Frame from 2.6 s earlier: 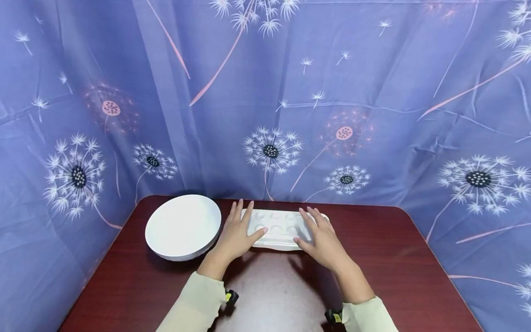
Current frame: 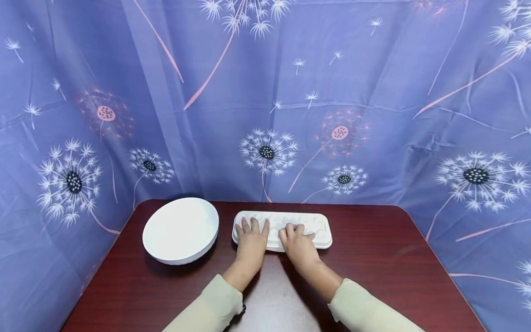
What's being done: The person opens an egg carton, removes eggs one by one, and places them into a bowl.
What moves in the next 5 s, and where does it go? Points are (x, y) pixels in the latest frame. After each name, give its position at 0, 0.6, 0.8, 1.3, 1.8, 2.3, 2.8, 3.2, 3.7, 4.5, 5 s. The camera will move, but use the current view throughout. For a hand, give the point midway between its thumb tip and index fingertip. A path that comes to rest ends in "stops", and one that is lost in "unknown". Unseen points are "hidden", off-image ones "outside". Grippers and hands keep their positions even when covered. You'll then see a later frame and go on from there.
left hand: (267, 230) (268, 227) (268, 227) (267, 227) (268, 229) (268, 230) (268, 235) (266, 238) (262, 235) (244, 228) (241, 225)
right hand: (293, 234) (290, 231) (289, 231) (288, 232) (288, 234) (289, 235) (293, 238) (294, 240) (294, 238) (322, 226) (331, 223)

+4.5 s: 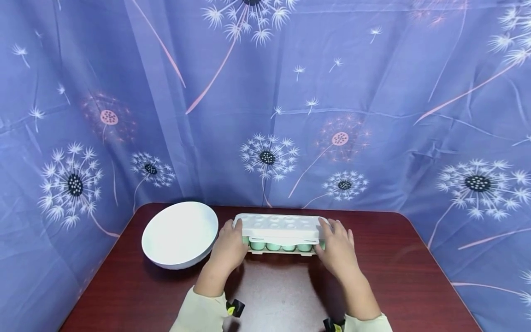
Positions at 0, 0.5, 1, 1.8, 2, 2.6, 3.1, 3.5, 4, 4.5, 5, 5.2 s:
white egg carton: (283, 234) (283, 234) (283, 233) (283, 233) (283, 232) (283, 232) (283, 229) (283, 228) stops
left hand: (243, 232) (240, 230) (237, 236) (237, 229) (238, 227) (239, 218) (237, 215) (237, 216) (241, 219) stops
right hand: (322, 231) (331, 228) (332, 237) (338, 228) (337, 228) (338, 226) (336, 224) (335, 223) stops

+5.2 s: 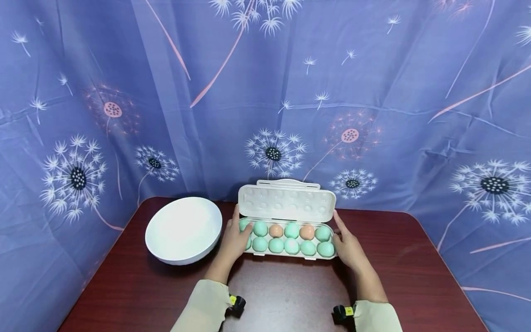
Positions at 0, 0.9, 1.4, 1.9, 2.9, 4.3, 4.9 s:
mint green egg: (249, 243) (249, 243) (249, 243) (248, 242) (245, 240) (245, 234) (227, 218)
left hand: (246, 214) (248, 215) (247, 216) (250, 218) (252, 239) (251, 233) (234, 217)

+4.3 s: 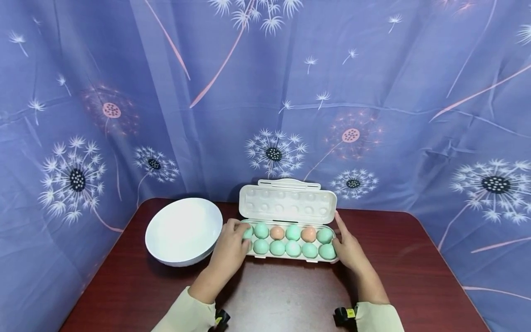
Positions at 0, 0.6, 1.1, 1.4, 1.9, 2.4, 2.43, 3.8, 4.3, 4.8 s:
mint green egg: (247, 235) (228, 220) (206, 217) (204, 224) (205, 233) (207, 234) (207, 234) (205, 234) (199, 236) (194, 239)
left hand: (252, 234) (235, 218) (211, 213) (209, 222) (210, 233) (210, 236) (210, 236) (210, 233) (218, 222) (239, 223)

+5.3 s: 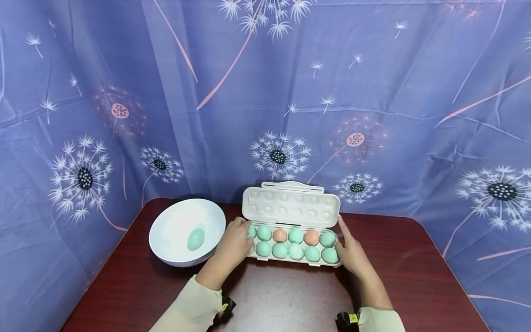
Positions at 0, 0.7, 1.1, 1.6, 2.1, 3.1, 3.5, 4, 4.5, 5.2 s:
mint green egg: (251, 231) (251, 232) (251, 232) (252, 232) (251, 230) (233, 213) (220, 209) (212, 213) (214, 223) (214, 225)
left hand: (254, 229) (252, 230) (252, 230) (252, 231) (254, 228) (237, 211) (226, 208) (216, 212) (218, 223) (216, 226)

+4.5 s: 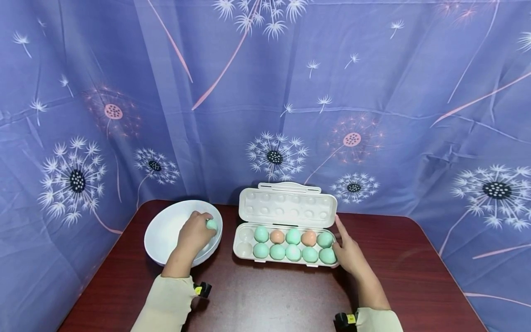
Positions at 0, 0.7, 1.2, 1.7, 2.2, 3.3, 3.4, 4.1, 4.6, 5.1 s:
mint green egg: (211, 225) (211, 227) (211, 229) (210, 229) hidden (192, 232) stops
left hand: (215, 225) (213, 228) (214, 228) (213, 226) (218, 216) (261, 238) (262, 239) (268, 248) stops

